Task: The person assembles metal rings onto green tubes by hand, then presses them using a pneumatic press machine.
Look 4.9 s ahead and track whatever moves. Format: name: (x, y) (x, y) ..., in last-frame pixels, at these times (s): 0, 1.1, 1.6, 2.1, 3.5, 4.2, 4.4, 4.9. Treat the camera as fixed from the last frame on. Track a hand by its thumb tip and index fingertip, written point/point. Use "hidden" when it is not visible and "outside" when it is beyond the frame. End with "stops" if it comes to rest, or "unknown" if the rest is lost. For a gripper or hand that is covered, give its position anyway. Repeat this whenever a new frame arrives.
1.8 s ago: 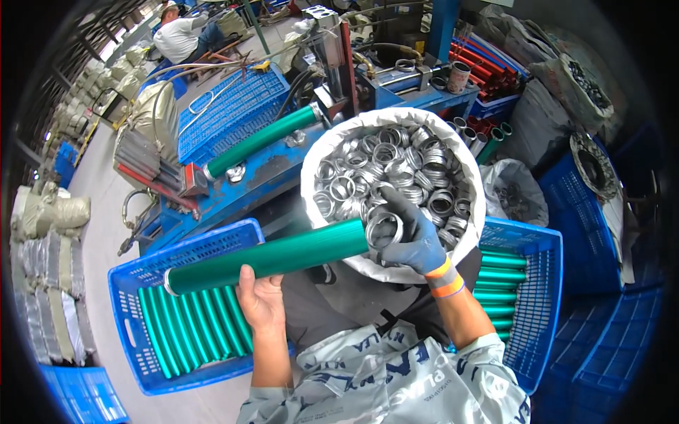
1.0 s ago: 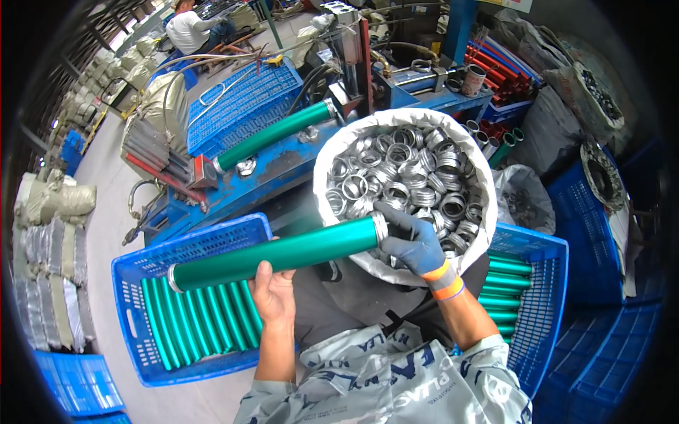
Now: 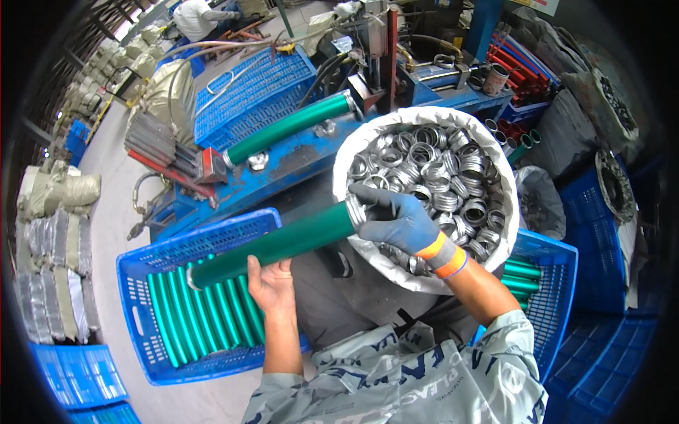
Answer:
green metal tube: (276, 245) (289, 131) (293, 136) (266, 137) (280, 128) stops
green metal tube: (289, 125) (559, 79) (600, 184) (570, 296) hidden hidden hidden hidden
threaded metal ring: (356, 213) (355, 101) (356, 109) hidden (340, 104) stops
left hand: (253, 259)/(261, 239) (281, 130)/(286, 132) (289, 129)/(296, 138) (279, 133)/(281, 132) (263, 305)/(254, 307) (241, 292)/(227, 292) (200, 307)/(186, 308) (184, 326)/(173, 325)
right hand: (366, 226)/(357, 190) (520, 135)/(523, 105) (556, 241)/(563, 216) (551, 307)/(556, 303) (535, 255)/(535, 247) (441, 241)/(445, 211) (449, 233)/(447, 208) (429, 229)/(431, 199)

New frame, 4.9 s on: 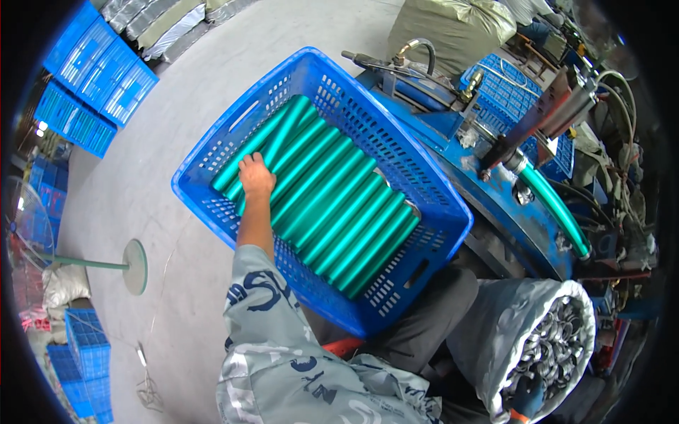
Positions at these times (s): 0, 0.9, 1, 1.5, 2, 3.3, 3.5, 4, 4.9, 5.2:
green metal tube: (274, 148) (537, 327) (538, 354) (528, 378) (518, 378) (513, 361) (528, 367) (526, 361) (528, 374) (522, 369)
threaded metal ring: hidden hidden (545, 391) (534, 406) (534, 403) (589, 271) (540, 334) (516, 347) (521, 335) (510, 327)
threaded metal ring: hidden hidden hidden hidden hidden (550, 391) (545, 406) (541, 404) (536, 404) (533, 399)
left hand: (267, 175)/(257, 160) (502, 340)/(529, 313) (511, 359)/(540, 339) (512, 381)/(542, 369) (500, 378)/(533, 367) (523, 360)/(528, 339) (528, 361)/(536, 348) (520, 357)/(530, 345) (518, 359)/(525, 339) (513, 357)/(519, 333)
right hand: (525, 382)/(543, 370) (530, 393)/(534, 386) (543, 405)/(548, 388) (521, 414)/(549, 394) (522, 413)/(546, 391) (550, 402)/(544, 389) (545, 419)/(546, 400) (523, 416)/(545, 399) (527, 419)/(555, 385) (524, 412)/(545, 387)

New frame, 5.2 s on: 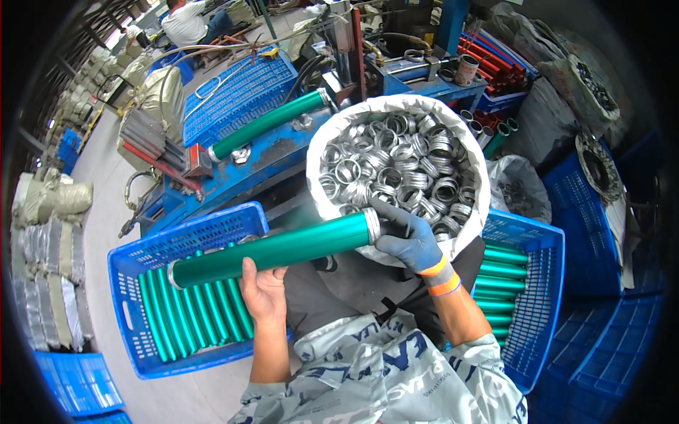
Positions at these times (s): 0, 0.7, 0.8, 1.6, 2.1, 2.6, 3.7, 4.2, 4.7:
green metal tube: (267, 122) (267, 122) (267, 122) (267, 122) (279, 115) (378, 90) (511, 184) (531, 293) (489, 303)
green metal tube: (274, 250) (248, 236) (239, 232) (235, 230) (221, 232) (239, 157) (264, 124) (255, 126) (255, 126)
threaded metal ring: (324, 98) (324, 98) (324, 98) (324, 98) (337, 89) hidden (477, 300) (456, 302) (447, 302)
threaded metal ring: (173, 275) (180, 270) (168, 272) (163, 269) (152, 274) (161, 193) (205, 154) hidden hidden
threaded metal ring: (372, 226) (301, 189) (281, 178) (274, 182) (249, 177) (309, 111) (323, 95) hidden hidden
left hand: (246, 260)/(252, 238) (218, 250)/(232, 235) (208, 249)/(223, 233) (208, 244)/(220, 230) (201, 250)/(210, 237) (222, 165)/(226, 158) (259, 117)/(265, 125) (236, 148)/(241, 141) (244, 213)/(242, 212)
right hand: (379, 244)/(374, 203) (326, 152)/(313, 122) (300, 185)/(282, 141) (295, 186)/(288, 139) (291, 107)/(280, 92) (401, 120)/(396, 99) (518, 214)/(492, 187) (514, 283)/(516, 286) (491, 297)/(483, 309)

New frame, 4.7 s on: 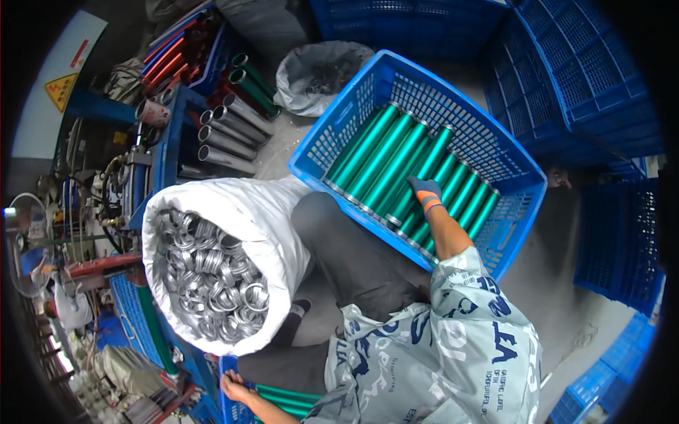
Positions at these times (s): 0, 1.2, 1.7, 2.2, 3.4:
right hand: (412, 179)/(421, 189) (294, 178)/(288, 168) (230, 286)/(218, 279) (232, 292)/(223, 283) (234, 308)/(225, 294)

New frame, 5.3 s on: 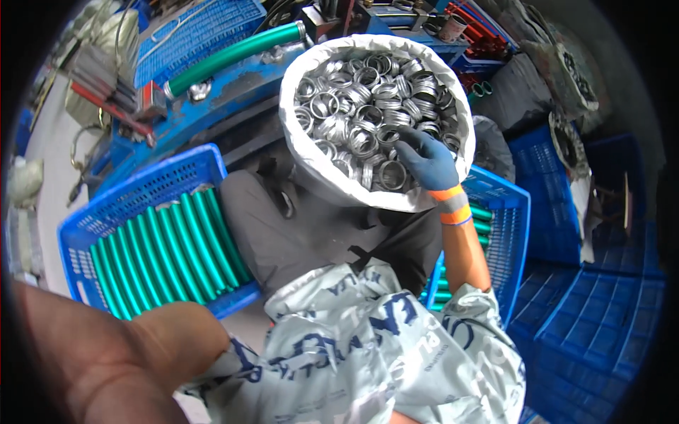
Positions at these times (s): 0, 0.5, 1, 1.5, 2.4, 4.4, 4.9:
green metal tube: hidden hidden hidden hidden hidden (190, 187) (273, 231)
right hand: (400, 145)/(399, 132) (409, 157)/(409, 141) (402, 152)/(409, 129) (394, 167)/(395, 140) (398, 168)/(405, 159) (414, 143)/(378, 113) (400, 168)/(389, 148)

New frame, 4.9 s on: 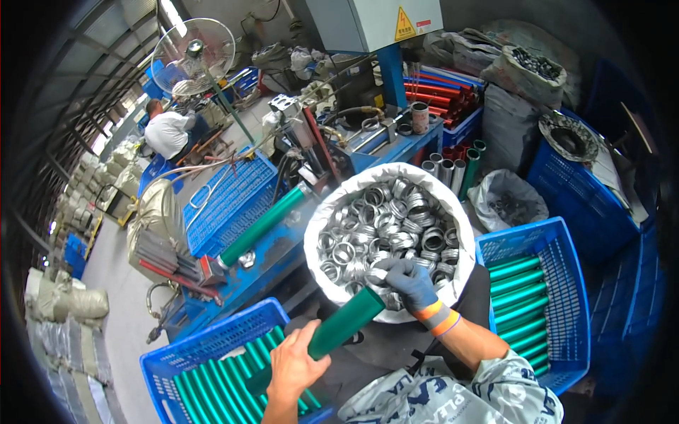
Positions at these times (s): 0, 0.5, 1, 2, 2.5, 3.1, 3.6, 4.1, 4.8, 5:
green metal tube: (318, 341) (321, 339) (329, 349) (316, 351) (260, 350) (300, 330) (299, 334) stops
threaded metal ring: (378, 276) (384, 285) (387, 297) (372, 295) (189, 310) (220, 358) (213, 370) (225, 370) (211, 372) (212, 372)
threaded metal ring: hidden hidden hidden hidden hidden (400, 254) (381, 289) (377, 284) (370, 294) (370, 293)
left hand: (326, 353)/(318, 320) (330, 350)/(322, 318) (342, 360)/(332, 328) (330, 355)/(322, 326) (282, 352)/(261, 333) (264, 341)/(277, 326) (271, 347)/(277, 331) stops
right hand: (389, 276)/(381, 263) (401, 263)/(380, 251) (385, 312)/(368, 281) (368, 305)/(361, 272) (379, 237)/(382, 227) (404, 257)/(400, 262) (382, 309)/(373, 271) (386, 288)/(371, 263) (376, 308)/(364, 272) (376, 306)/(362, 276)

